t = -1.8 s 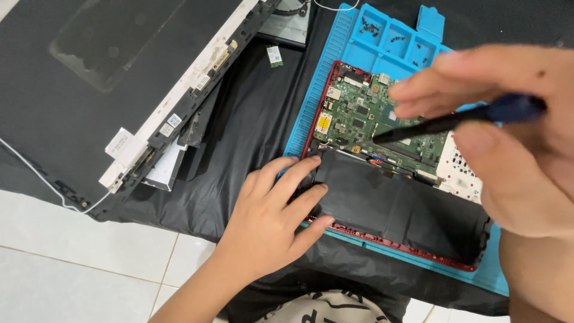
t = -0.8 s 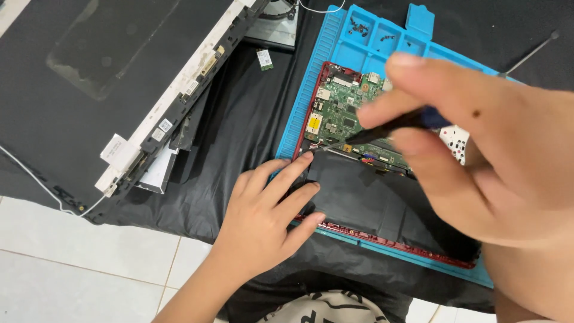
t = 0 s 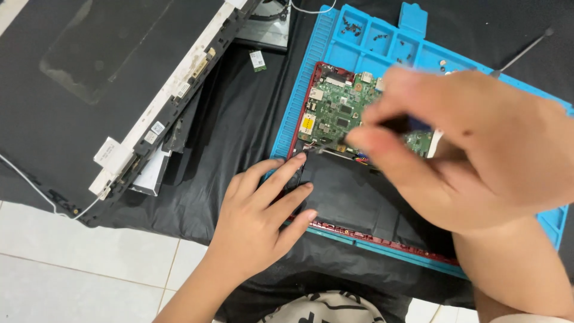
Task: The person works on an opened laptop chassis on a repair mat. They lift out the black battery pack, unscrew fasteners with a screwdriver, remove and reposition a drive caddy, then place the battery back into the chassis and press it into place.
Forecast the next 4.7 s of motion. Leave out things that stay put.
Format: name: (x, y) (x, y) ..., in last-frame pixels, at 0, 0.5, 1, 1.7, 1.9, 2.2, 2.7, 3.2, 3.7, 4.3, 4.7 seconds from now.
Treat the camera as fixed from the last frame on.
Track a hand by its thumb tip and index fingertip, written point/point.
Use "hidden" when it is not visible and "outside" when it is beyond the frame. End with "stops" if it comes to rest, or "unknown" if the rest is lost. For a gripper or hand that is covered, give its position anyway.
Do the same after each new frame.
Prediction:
screwdriver with black and blue handle: (366, 135) (358, 133) (359, 145) (360, 144) (361, 144) (362, 146) (356, 153) (363, 136) (456, 180) (502, 202) (517, 209)
left hand: (312, 214)/(308, 188) (308, 216)/(303, 186) (306, 213)/(298, 182) (284, 195)/(292, 178) (290, 197)/(292, 179) (293, 201)/(292, 180) (296, 203)/(300, 178) (295, 203)/(300, 176) (304, 207)/(310, 176) (313, 209)/(316, 170) (366, 200)/(359, 161)
right hand: (370, 125)/(391, 88) (358, 118)/(389, 57) (352, 146)/(376, 97) (386, 129)/(393, 101) (388, 133)/(391, 101) (375, 128)/(397, 102) (363, 142)/(382, 115) (393, 132)/(405, 96) (349, 154)/(352, 127) (534, 165)/(523, 166) (536, 174)/(554, 166)

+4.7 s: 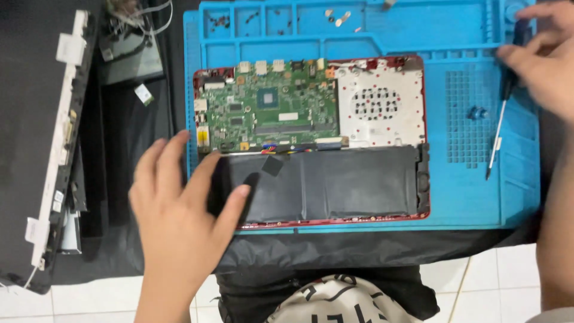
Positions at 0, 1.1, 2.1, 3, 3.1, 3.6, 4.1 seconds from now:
small round blue cap: (478, 113) (478, 113) (478, 111) (465, 91) stops
left hand: (242, 188)/(213, 157) (342, 107)/(343, 63) (318, 95)/(325, 60) (317, 92)/(325, 57) (311, 86)/(318, 53) (283, 105)/(290, 72) (309, 144)/(306, 80)
right hand: (505, 48)/(523, 28) (495, 53)/(513, 22) (481, 128)/(478, 107) outside outside unknown

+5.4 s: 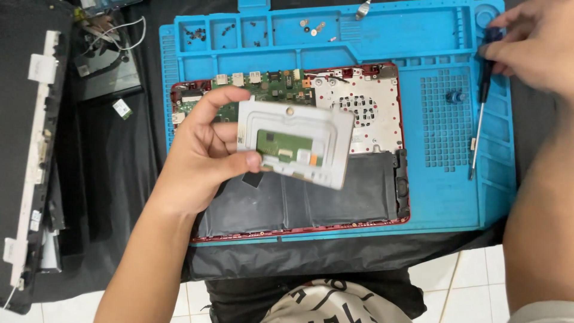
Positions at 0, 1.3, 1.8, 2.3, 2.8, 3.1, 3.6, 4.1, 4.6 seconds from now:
screwdriver with black and blue handle: (483, 100) (483, 96) (481, 93) (474, 110) (458, 143) (460, 154) (472, 152) (461, 182) (470, 168)
silver metal caddy plate with green circuit board: (294, 144) (232, 104) (254, 126) (319, 122) (354, 124) (342, 127) stops
left hand: (258, 153)/(247, 94) (221, 127)/(212, 127) (237, 140)/(226, 129) (283, 138)/(286, 94) (313, 178)/(314, 126) (306, 176)/(307, 130) (438, 183)/(464, 136) (461, 190)/(465, 166) (472, 190)/(478, 167)

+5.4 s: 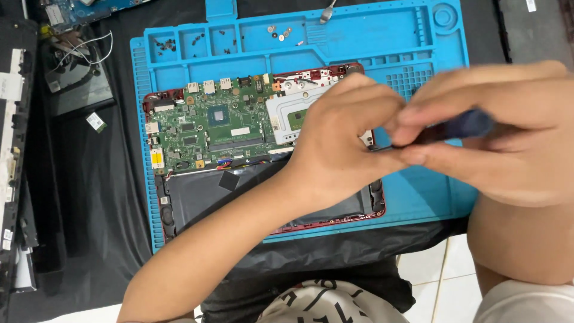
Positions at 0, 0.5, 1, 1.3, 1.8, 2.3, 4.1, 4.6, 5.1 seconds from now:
screwdriver with black and blue handle: (429, 135) (436, 108) (467, 73) (478, 60) (441, 92) (431, 99) (454, 107) (488, 61) (516, 23)
left hand: (418, 159)/(406, 131) (381, 128)/(399, 104) (359, 157)/(364, 155) (355, 155)/(356, 150) (392, 139)/(401, 127) (389, 137)/(395, 130) (399, 142)/(396, 121) (394, 148)/(388, 144) (398, 154)/(414, 129)
right hand: (421, 147)/(421, 103) (475, 90)/(508, 8) unknown

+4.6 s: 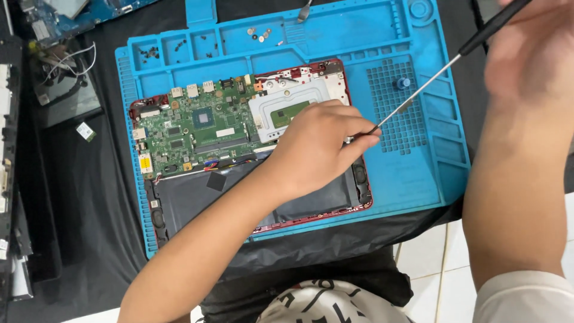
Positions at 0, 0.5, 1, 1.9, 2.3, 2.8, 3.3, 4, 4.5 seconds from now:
screwdriver with black and blue handle: (461, 54) (488, 16) (436, 36) (130, 162) (131, 161) (106, 175) (96, 178) (78, 182) (53, 179)
left hand: (374, 145)/(369, 141) (380, 151)/(393, 125) (234, 246)/(231, 219) (234, 244)/(215, 208) (233, 243)/(214, 207) (231, 242)/(212, 208) (107, 217)/(98, 194) (106, 205)/(95, 181) (106, 198)/(99, 170)

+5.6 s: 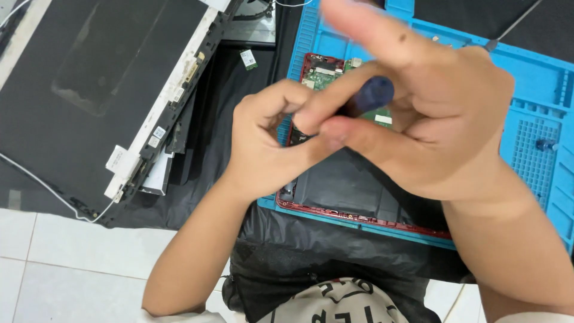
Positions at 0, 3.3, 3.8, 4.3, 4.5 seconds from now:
screwdriver with black and blue handle: (350, 108) hidden hidden hidden (420, 170)
left hand: (330, 136)/(313, 126) (420, 211)/(427, 170) (367, 236)/(379, 160) (351, 195)/(350, 156) (340, 184)/(344, 153)

